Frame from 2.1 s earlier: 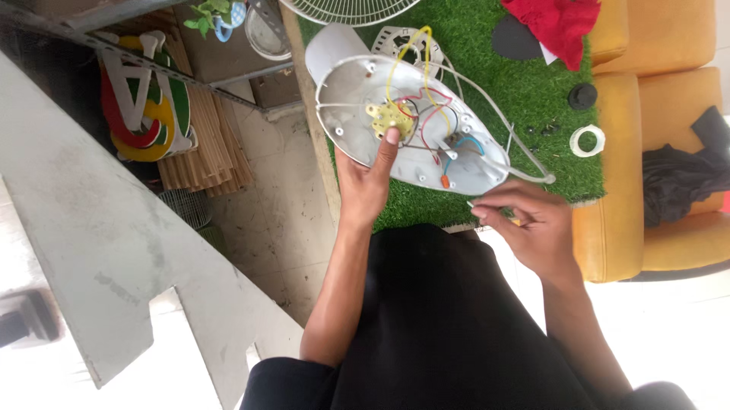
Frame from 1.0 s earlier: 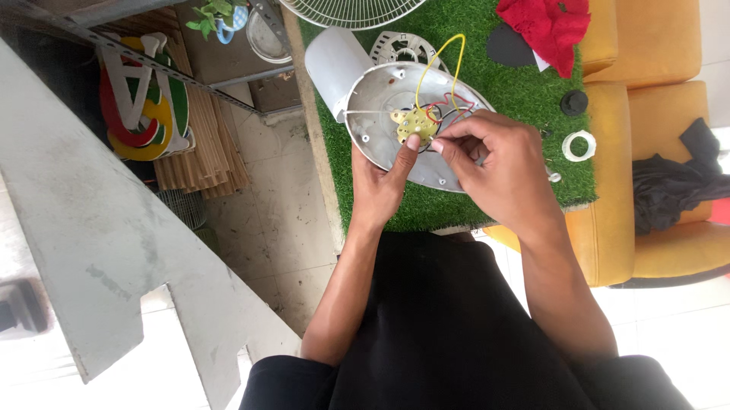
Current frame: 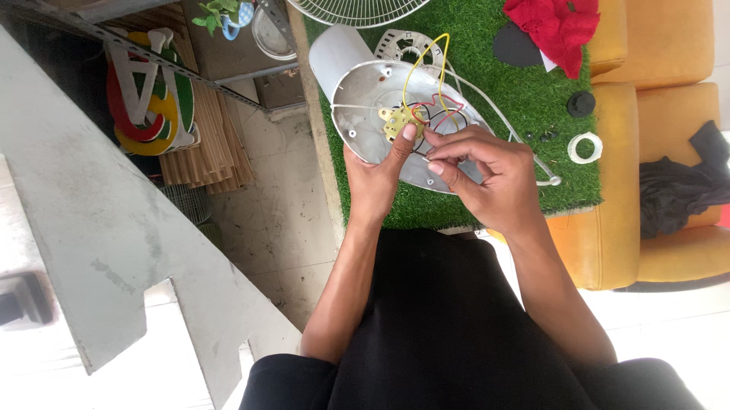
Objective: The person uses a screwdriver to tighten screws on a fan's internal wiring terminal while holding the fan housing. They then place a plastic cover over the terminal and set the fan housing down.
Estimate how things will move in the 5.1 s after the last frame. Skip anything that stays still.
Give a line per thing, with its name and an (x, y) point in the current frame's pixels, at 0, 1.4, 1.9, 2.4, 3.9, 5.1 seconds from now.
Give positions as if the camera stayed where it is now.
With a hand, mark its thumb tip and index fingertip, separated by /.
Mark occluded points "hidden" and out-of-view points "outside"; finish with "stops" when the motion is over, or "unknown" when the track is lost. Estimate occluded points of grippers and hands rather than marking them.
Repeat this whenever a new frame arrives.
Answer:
white fan housing with wiring: (415, 125) (435, 135) (449, 138) (449, 138) (455, 139) (471, 140)
green-handled screwdriver: hidden hidden hidden hidden (505, 205) (589, 233)
small silver screw: (427, 158) hidden (449, 156) (451, 152) hidden hidden
left hand: (414, 128)/(406, 115) (432, 139)/(420, 121) (446, 143)/(426, 117) (446, 143)/(427, 118) (448, 141)/(432, 119) (466, 141)/(422, 96)
right hand: (430, 167)/(434, 154) (438, 152)/(447, 144) (453, 159)/(460, 147) (452, 156)/(460, 148) (497, 201)/(512, 196) (640, 276)/(674, 250)

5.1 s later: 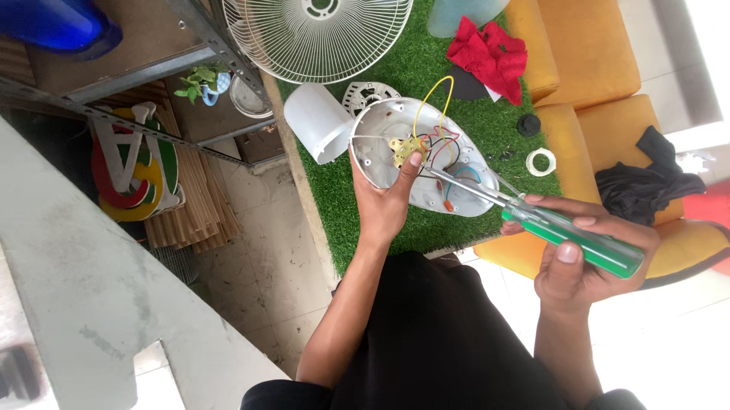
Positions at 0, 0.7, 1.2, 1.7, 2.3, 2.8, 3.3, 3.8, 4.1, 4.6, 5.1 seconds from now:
white fan housing with wiring: (423, 154) (425, 154) (426, 154) (429, 156) (435, 158) (443, 161) (441, 159) (448, 162) (453, 166) (448, 164) (444, 159)
green-handled screwdriver: (525, 214) (521, 217) (522, 216) (532, 213) (532, 221) (544, 222) (537, 228) (539, 239) (548, 239) (543, 237) (540, 230)
left hand: (418, 155)/(376, 124) (422, 155)/(380, 122) (423, 156)/(380, 123) (429, 159)/(386, 126) (436, 158)/(401, 128) (441, 163)/(408, 135) (441, 164)/(401, 133) (447, 168)/(410, 140) (451, 171)/(415, 141) (448, 169)/(413, 139) (441, 165)/(409, 138)
right hand: (568, 242)/(596, 217) (554, 244)/(582, 221) (557, 241)/(593, 220) (563, 238)/(597, 228) (566, 253)/(592, 234) (588, 253)/(601, 226) (568, 263)/(597, 244) (565, 278)/(589, 244) (591, 274)/(611, 254) (569, 270)/(612, 259) (567, 260)/(603, 250)

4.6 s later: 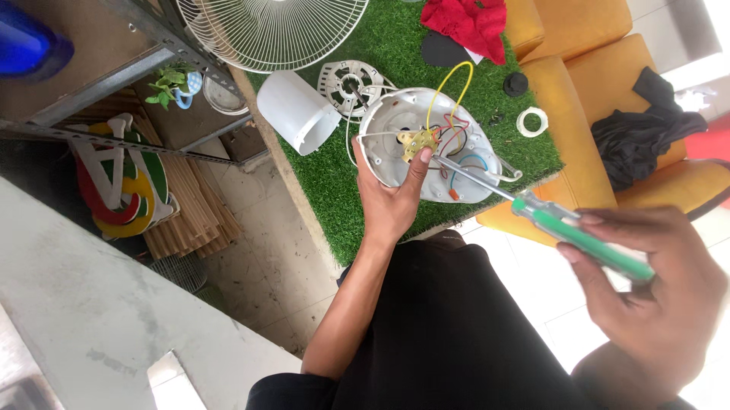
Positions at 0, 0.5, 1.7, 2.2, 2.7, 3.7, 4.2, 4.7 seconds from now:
white fan housing with wiring: (429, 145) (425, 140) (426, 137) (417, 133) (417, 131) (415, 130) (420, 131) (431, 135)
green-handled screwdriver: (535, 210) (529, 204) (524, 189) (520, 184) (518, 185) (516, 184) (523, 187) (534, 184)
left hand: (429, 151)/(390, 124) (422, 147)/(386, 123) (423, 137)/(375, 110) (412, 130)/(370, 104) (414, 130)/(369, 105) (409, 134)/(364, 104) (415, 134)/(370, 105) (425, 141)/(386, 117)
right hand: (565, 242)/(608, 225) (562, 232)/(597, 218) (551, 207)/(575, 192) (552, 203)/(563, 180) (543, 218)/(573, 182) (544, 206)/(568, 179) (544, 208)/(584, 180) (579, 204)/(609, 185)

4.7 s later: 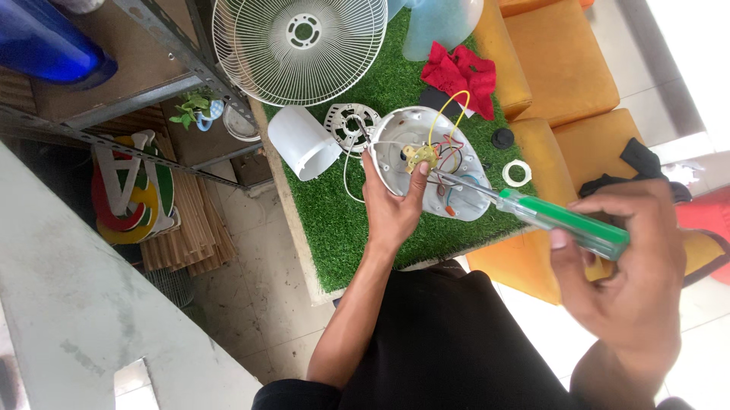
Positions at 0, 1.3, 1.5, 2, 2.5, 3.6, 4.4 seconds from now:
green-handled screwdriver: (519, 206) (515, 216) (518, 217) (516, 220) (522, 224) (524, 224) (516, 227)
right hand: (558, 226)/(585, 210) (544, 250)/(569, 229) (554, 242)/(569, 228) (551, 242)/(564, 230) (554, 251)/(571, 232) (543, 254)/(566, 230) (536, 254)/(556, 235)

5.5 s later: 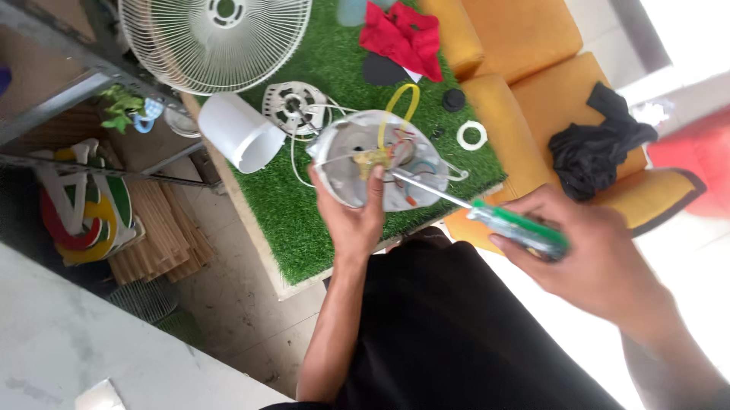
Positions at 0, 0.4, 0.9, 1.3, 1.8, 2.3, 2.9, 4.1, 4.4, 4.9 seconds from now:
white fan housing with wiring: (380, 161) (387, 197) (403, 190) (403, 186) (397, 185) (397, 182) (385, 180) (402, 182) (386, 192) (393, 189)
green-handled screwdriver: (481, 212) (480, 253) (495, 240) (499, 240) (486, 237) (489, 235) (470, 233) (495, 239) (472, 237) (477, 236)
left hand: (381, 169)/(334, 145) (386, 203)/(341, 182) (405, 199)/(356, 175) (408, 195)/(357, 171) (397, 195)/(347, 172) (401, 195)/(350, 167) (385, 191)/(338, 171) (404, 189)/(357, 166) (387, 200)/(339, 183) (395, 196)/(348, 174)
right hand: (502, 244)/(518, 216) (500, 268)/(503, 273) (514, 270)/(513, 233) (522, 245)/(510, 251) (503, 265)/(500, 226) (511, 263)/(512, 235) (490, 244)/(485, 243) (514, 249)/(507, 251) (489, 266)/(490, 231) (493, 262)/(495, 230)

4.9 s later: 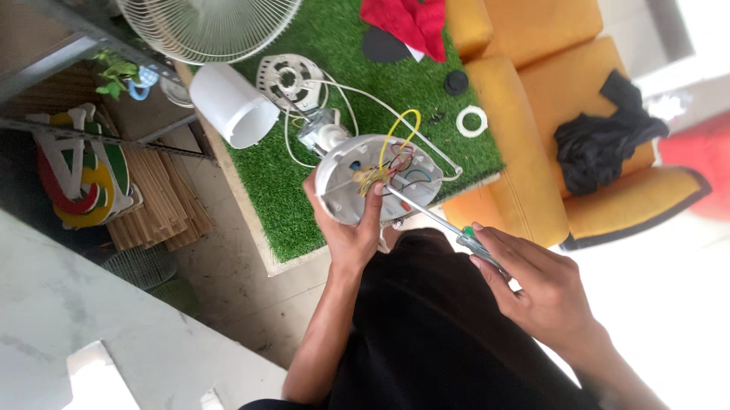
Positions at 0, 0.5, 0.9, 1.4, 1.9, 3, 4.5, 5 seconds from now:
white fan housing with wiring: (378, 179) (389, 178) (385, 183) (385, 198) (390, 202) (312, 180) (336, 143) (353, 140)
green-handled screwdriver: (461, 233) (444, 278) (442, 312) outside (459, 337) (488, 168) (433, 177) (433, 177)
small silver screw: hidden hidden hidden hidden hidden hidden (481, 143) (502, 139)
left hand: (379, 186)/(330, 161) (391, 186)/(346, 154) (389, 193)/(346, 159) (388, 206)/(343, 174) (394, 212)/(348, 179) (304, 192)/(265, 188) (334, 151)/(278, 147) (347, 150)/(312, 131)
right hand: (476, 261)/(479, 228) (492, 250)/(479, 244) (482, 276)/(473, 243) (470, 302)/(477, 280) (505, 269)/(487, 270) (476, 187)/(473, 172) (481, 139)/(481, 136) (505, 143)/(506, 135)

